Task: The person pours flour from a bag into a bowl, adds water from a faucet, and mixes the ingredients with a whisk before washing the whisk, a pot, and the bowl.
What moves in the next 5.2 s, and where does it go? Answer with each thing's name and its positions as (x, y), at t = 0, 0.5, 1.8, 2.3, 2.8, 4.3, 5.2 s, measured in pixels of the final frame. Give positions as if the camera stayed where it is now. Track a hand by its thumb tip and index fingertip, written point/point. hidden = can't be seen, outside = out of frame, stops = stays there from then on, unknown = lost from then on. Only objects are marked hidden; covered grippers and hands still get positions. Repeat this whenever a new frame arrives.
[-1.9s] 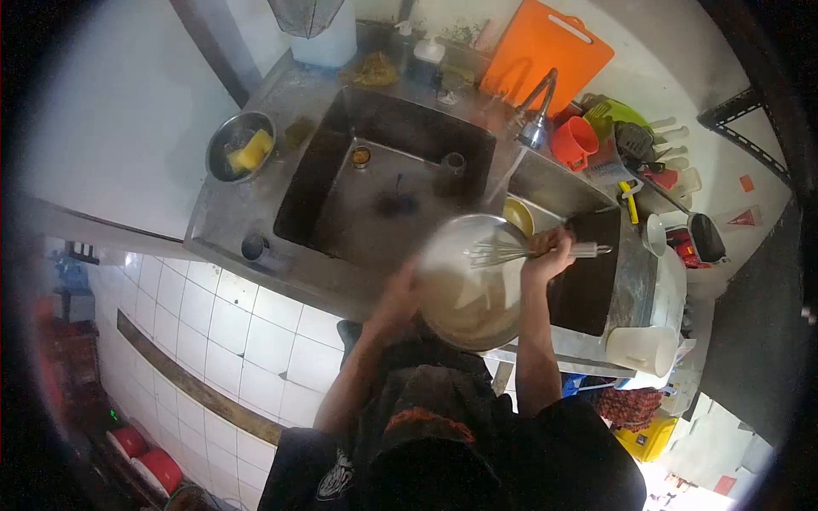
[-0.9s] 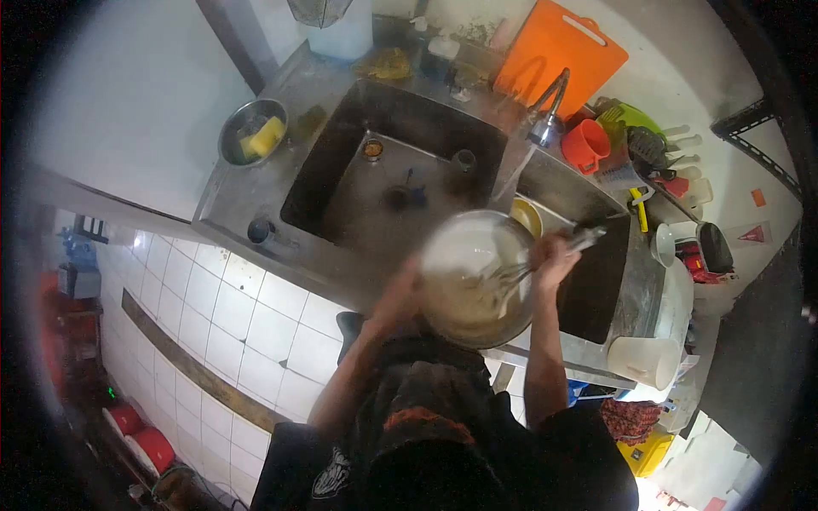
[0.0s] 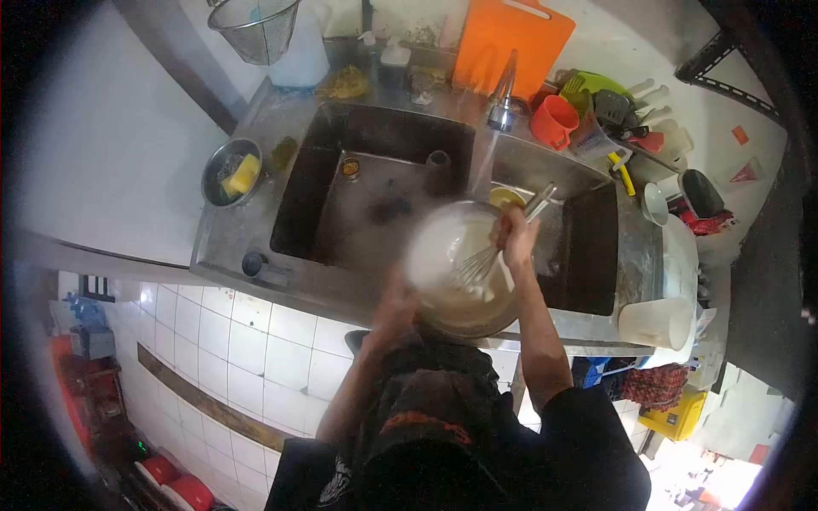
metal wire whisk: (504, 240) (509, 250) (498, 250) (497, 258) (506, 265) (527, 301) (509, 253)
right hand: (508, 204)/(503, 214) (512, 219)/(514, 234) (498, 221)/(501, 225) (493, 231)/(495, 240) (519, 234)/(518, 251) (575, 285)/(568, 297) (532, 229)/(529, 236)

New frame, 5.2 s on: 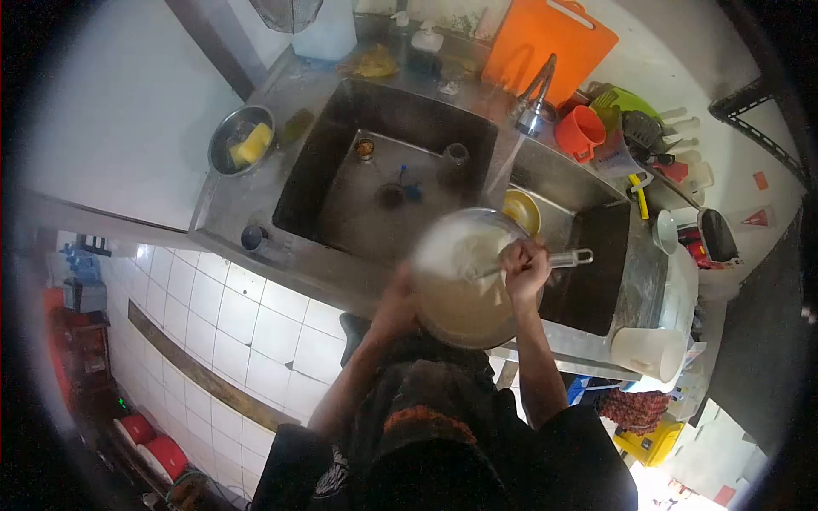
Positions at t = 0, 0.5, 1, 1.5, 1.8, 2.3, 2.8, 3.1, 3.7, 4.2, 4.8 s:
steel mixing bowl with batter: (473, 278) (471, 282) (463, 264) (447, 282) (452, 274) (458, 292) (470, 289) (475, 281) stops
metal wire whisk: (519, 264) (519, 267) hidden hidden hidden (535, 236) (532, 266) (537, 260) (529, 271) (531, 262) (518, 273)
left hand: (432, 284)/(424, 254) (432, 288)/(424, 258) (426, 284)/(414, 248) (422, 308)/(404, 270) (422, 298)/(401, 266) (419, 310)/(397, 277) (416, 310)/(400, 273) (419, 300)/(402, 269) (420, 298)/(402, 269) (421, 306)/(399, 274) (417, 294)/(390, 263)
right hand: (546, 244)/(542, 250) (546, 241)/(544, 255) (526, 221)/(515, 224) (497, 207)/(490, 206) (503, 204)/(496, 201) (528, 210)/(521, 202) (547, 229)/(534, 250) (555, 230)/(551, 247) (560, 247)/(555, 259) (557, 242)/(553, 245) (540, 237)/(534, 254)

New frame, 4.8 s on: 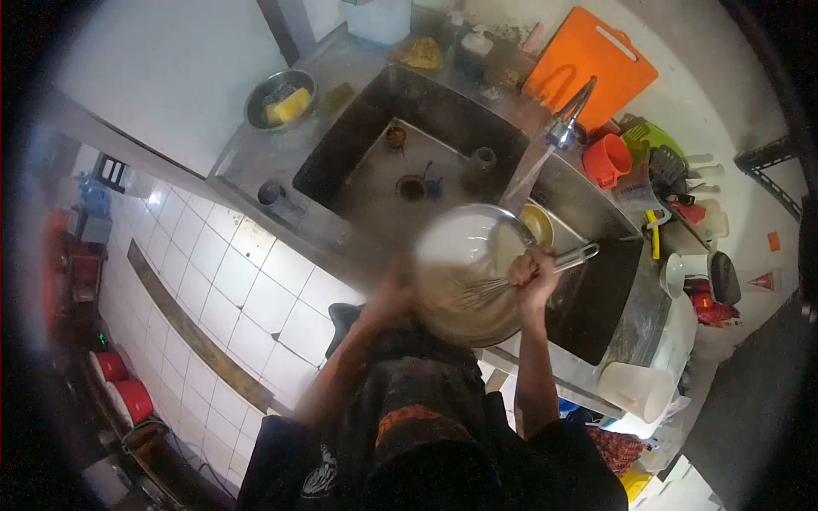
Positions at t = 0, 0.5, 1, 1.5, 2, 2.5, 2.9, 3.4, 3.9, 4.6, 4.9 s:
metal wire whisk: (525, 275) (526, 274) (526, 269) (528, 266) (527, 260) (531, 255) (537, 220) (543, 276) (531, 266) (526, 243) (520, 249)
left hand: (421, 278)/(401, 243) (425, 262)/(414, 238) (420, 252)/(414, 238) (432, 260)/(423, 231) (430, 268)/(418, 236) (429, 269)/(416, 232) (428, 270)/(419, 239) (427, 271)/(424, 242) (429, 261)/(421, 232) stops
right hand: (553, 243)/(544, 259) (544, 243)/(540, 256) (544, 244)/(539, 257) (540, 242)/(536, 260) (556, 237)/(553, 246) (564, 236)/(560, 241) (550, 179)/(549, 188) (534, 257)/(541, 260) (554, 234)/(551, 248) (548, 224)/(545, 234) (533, 217)/(534, 234)

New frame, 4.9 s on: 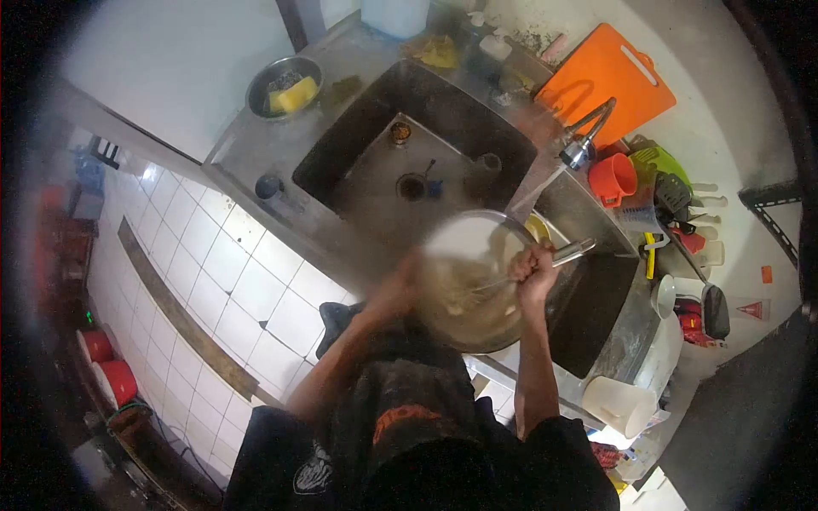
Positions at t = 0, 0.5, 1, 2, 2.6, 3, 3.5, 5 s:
steel mixing bowl with batter: (477, 281) (479, 283) (478, 284) (481, 287) (479, 286) (480, 285) (484, 284) (499, 286)
metal wire whisk: (524, 270) (526, 271) (527, 271) (531, 275) (526, 280) (550, 281) (550, 272) (573, 306)
left hand: (434, 278)/(424, 240) (433, 275)/(424, 243) (432, 285)/(421, 247) (433, 288)/(425, 254) (437, 290)/(428, 251) (430, 295)/(426, 260) (434, 300)/(428, 263) (426, 290)/(429, 257)
right hand: (540, 238)/(539, 256) (549, 236)/(545, 251) (546, 238)/(541, 247) (553, 246)/(546, 261) (517, 255)/(524, 264) (570, 265)/(562, 273) (580, 245)/(569, 257) (612, 295)/(611, 298)

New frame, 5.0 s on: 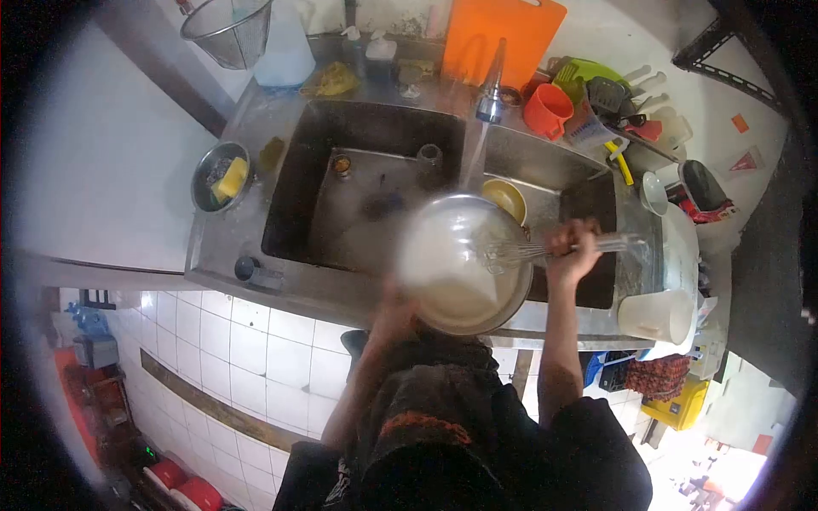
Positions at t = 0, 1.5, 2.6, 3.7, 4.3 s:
steel mixing bowl with batter: (464, 264) (471, 263) (636, 248) (648, 245) (648, 245)
metal wire whisk: (550, 249) (566, 314) (705, 296) (514, 256) (464, 196)
left hand: (414, 296)/(403, 265) (432, 301)/(435, 291) (612, 267)/(604, 252) (494, 188)/(501, 192) (464, 139)/(483, 159)
right hand: (582, 220)/(583, 224) (630, 323)/(615, 330) (720, 312)/(711, 306) (519, 279)/(512, 260) (478, 131)/(488, 126)

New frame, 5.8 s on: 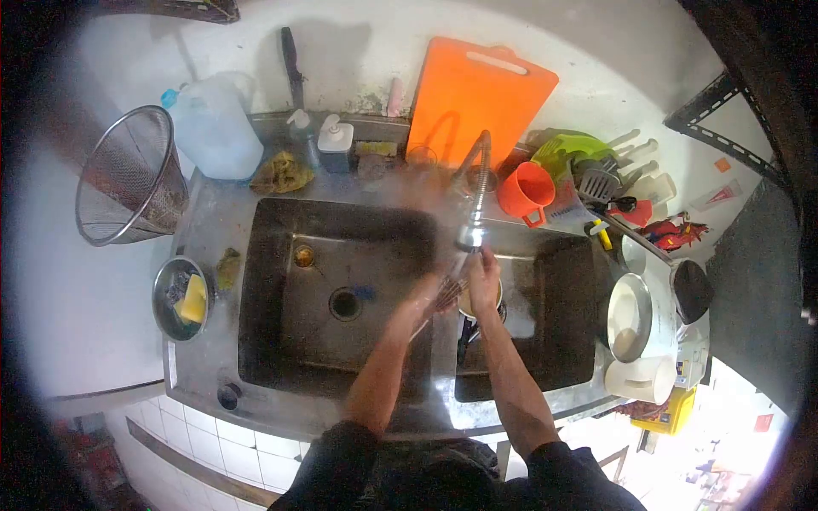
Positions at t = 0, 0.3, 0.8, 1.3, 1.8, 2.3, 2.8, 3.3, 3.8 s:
metal wire whisk: (438, 298) (448, 288) (443, 305) (434, 310) (432, 291) (426, 309) (430, 318) (428, 317) (438, 316)
left hand: (447, 257)/(457, 283) (442, 261)/(456, 282) (448, 274)/(445, 267) (433, 271)/(439, 284) (415, 269)/(440, 278) (416, 266)/(444, 287) (437, 282)/(445, 305) (431, 278)/(440, 312) (444, 284)/(458, 303)
right hand: (462, 253)/(471, 237) (474, 244)/(472, 243) (472, 252)/(489, 236) (459, 261)/(464, 245) (450, 280)/(450, 275) (455, 273)/(447, 269) (463, 265)/(460, 262) (465, 266)/(461, 268) (454, 264)/(450, 265)

